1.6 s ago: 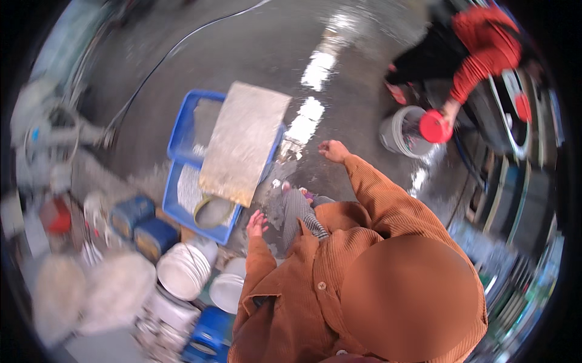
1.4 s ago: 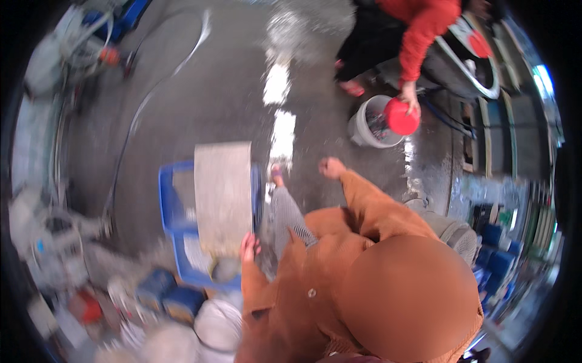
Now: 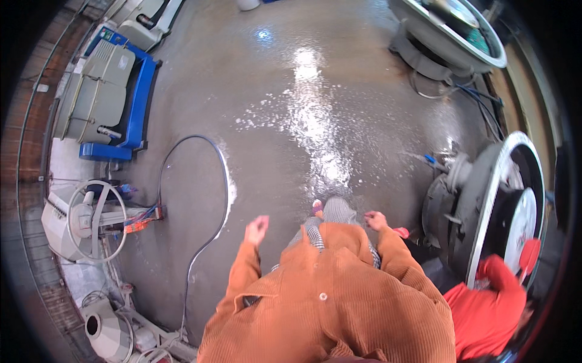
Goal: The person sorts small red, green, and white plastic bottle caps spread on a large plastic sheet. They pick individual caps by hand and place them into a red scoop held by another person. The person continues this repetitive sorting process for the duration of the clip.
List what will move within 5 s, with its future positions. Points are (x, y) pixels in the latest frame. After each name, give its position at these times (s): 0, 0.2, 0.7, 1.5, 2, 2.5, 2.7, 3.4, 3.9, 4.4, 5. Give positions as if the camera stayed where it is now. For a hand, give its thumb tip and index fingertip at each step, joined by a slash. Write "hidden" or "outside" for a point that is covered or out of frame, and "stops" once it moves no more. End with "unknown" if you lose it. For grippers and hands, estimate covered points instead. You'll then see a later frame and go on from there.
left hand: (266, 223)/(267, 218) (257, 115)/(259, 109) (246, 136)/(246, 142) (204, 13)/(205, 12) (184, 37)/(185, 42) outside (167, 9)/(168, 10) outside outside outside outside
right hand: (366, 218)/(365, 215) (377, 195)/(376, 197) (307, 43)/(308, 43) (278, 14)/(281, 16) outside outside outside outside outside outside outside

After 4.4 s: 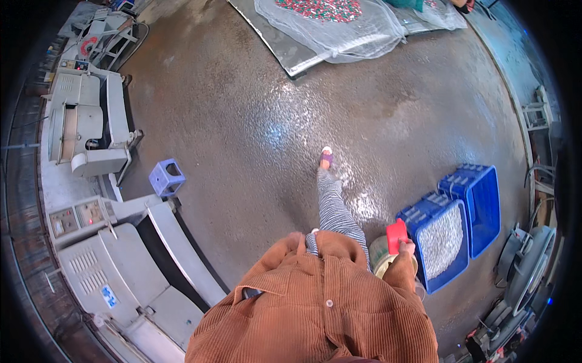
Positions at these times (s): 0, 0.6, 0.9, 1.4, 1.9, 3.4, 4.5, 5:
red plastic scoop: (397, 236) (327, 27) outside outside (340, 18) (335, 7) stops
left hand: (306, 239)/(303, 234) (288, 110)/(293, 112) (290, 68)/(287, 76) (263, 37)/(263, 41) (294, 43)/(311, 43) (329, 29)/(338, 24) (331, 14)/(331, 16) (329, 25)/(329, 23)
right hand: (399, 238)/(403, 238) (346, 49)/(353, 48) (354, 10)/(359, 13) (344, 12)/(347, 13) (339, 40)/(340, 41) (335, 28)/(336, 27) (327, 36)/(329, 37) (330, 35)/(331, 34)

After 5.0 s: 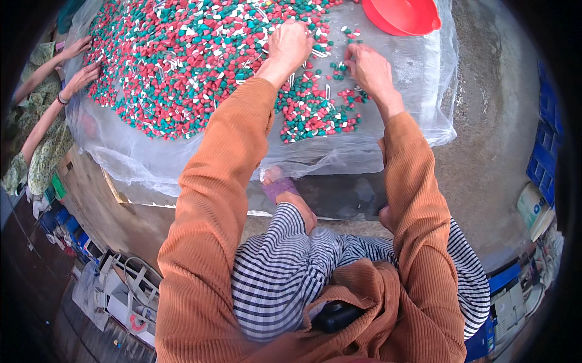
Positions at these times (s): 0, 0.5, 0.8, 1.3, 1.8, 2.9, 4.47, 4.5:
bunch of small silvery clips: (308, 32) (310, 43) (325, 52) hidden hidden (297, 55) hidden hidden
bunch of small silvery clips: hidden (388, 92) (396, 97) (388, 81) hidden (327, 112) (350, 105) (348, 106)
left hand: (313, 40)/(301, 32) (318, 51)/(316, 46) (323, 55)/(322, 45) (330, 67)/(333, 74) (299, 29)/(292, 35) (315, 63)/(303, 62) (317, 104)/(313, 97) (316, 104)/(313, 97)
right hand: (353, 62)/(350, 55) (382, 97)/(383, 92) (381, 99)/(380, 91) (380, 85)/(376, 80) (328, 88)/(339, 82) (318, 123)/(317, 123) (341, 105)/(339, 102) (341, 106)/(338, 102)

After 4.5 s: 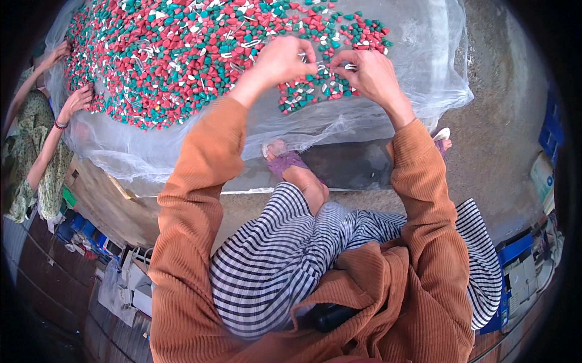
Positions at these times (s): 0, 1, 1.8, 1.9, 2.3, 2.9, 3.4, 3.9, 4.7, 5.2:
bunch of small silvery clips: hidden (289, 60) outside outside hidden hidden hidden hidden hidden hidden
bunch of small silvery clips: (349, 67) (359, 74) hidden hidden hidden hidden hidden hidden hidden hidden
left hand: (313, 68)/(308, 62) (284, 59)/(279, 51) outside outside (335, 11)/(335, 9) (326, 88)/(327, 79) (350, 83)/(354, 73) (200, 74)/(192, 58) (302, 8)/(304, 3) outside
right hand: (341, 68)/(337, 64) (352, 88)/(352, 82) (341, 69)/(338, 61) (337, 69)/(331, 59) outside (363, 57)/(374, 54) (366, 53)/(373, 47) (369, 25)/(366, 20) (355, 21)/(361, 14) (395, 19)/(383, 15)

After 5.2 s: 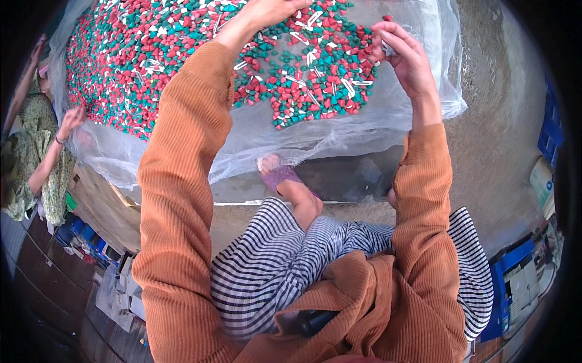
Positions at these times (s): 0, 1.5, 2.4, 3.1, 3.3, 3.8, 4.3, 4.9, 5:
bunch of small silvery clips: hidden (297, 26) hidden hidden hidden (306, 50) (227, 62) (268, 48) (243, 46)
bunch of small silvery clips: (387, 49) hidden (348, 39) (401, 42) (391, 67) hidden hidden (340, 78) (346, 73)
left hand: outside (290, 29)/(293, 27) (271, 21)/(275, 18) (331, 38)/(321, 38) (316, 41)/(309, 41) (314, 53)/(307, 46) (229, 52)/(237, 52) (272, 51)/(269, 46) (258, 48)/(261, 48)
right hand: (383, 31)/(372, 27) (341, 77)/(351, 67) (322, 42)/(324, 37) (382, 36)/(379, 34) (391, 54)/(375, 53) (348, 73)/(356, 68) (324, 78)/(333, 71) (325, 83)/(330, 78) (324, 78)/(327, 78)

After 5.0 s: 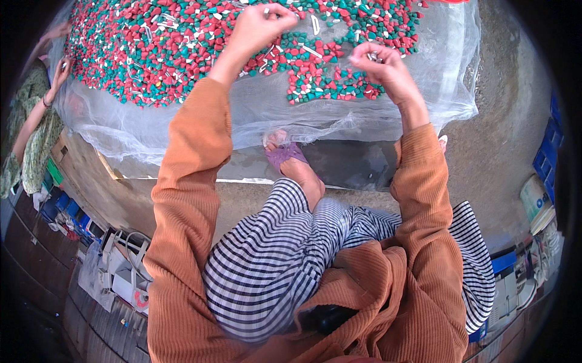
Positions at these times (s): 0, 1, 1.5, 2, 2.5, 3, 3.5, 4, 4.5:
bunch of small silvery clips: (271, 14) (264, 39) (313, 1) outside hidden hidden hidden hidden hidden
bunch of small silvery clips: (374, 58) (378, 35) (374, 25) (370, 15) (366, 5) hidden hidden hidden hidden
left hand: (286, 18)/(289, 19) (280, 20)/(288, 29) (310, 63)/(308, 56) outside unknown
right hand: (352, 59)/(353, 60) (362, 8)/(354, 11) (313, 26)/(323, 20) (327, 32)/(334, 19) (361, 4)/outside unknown

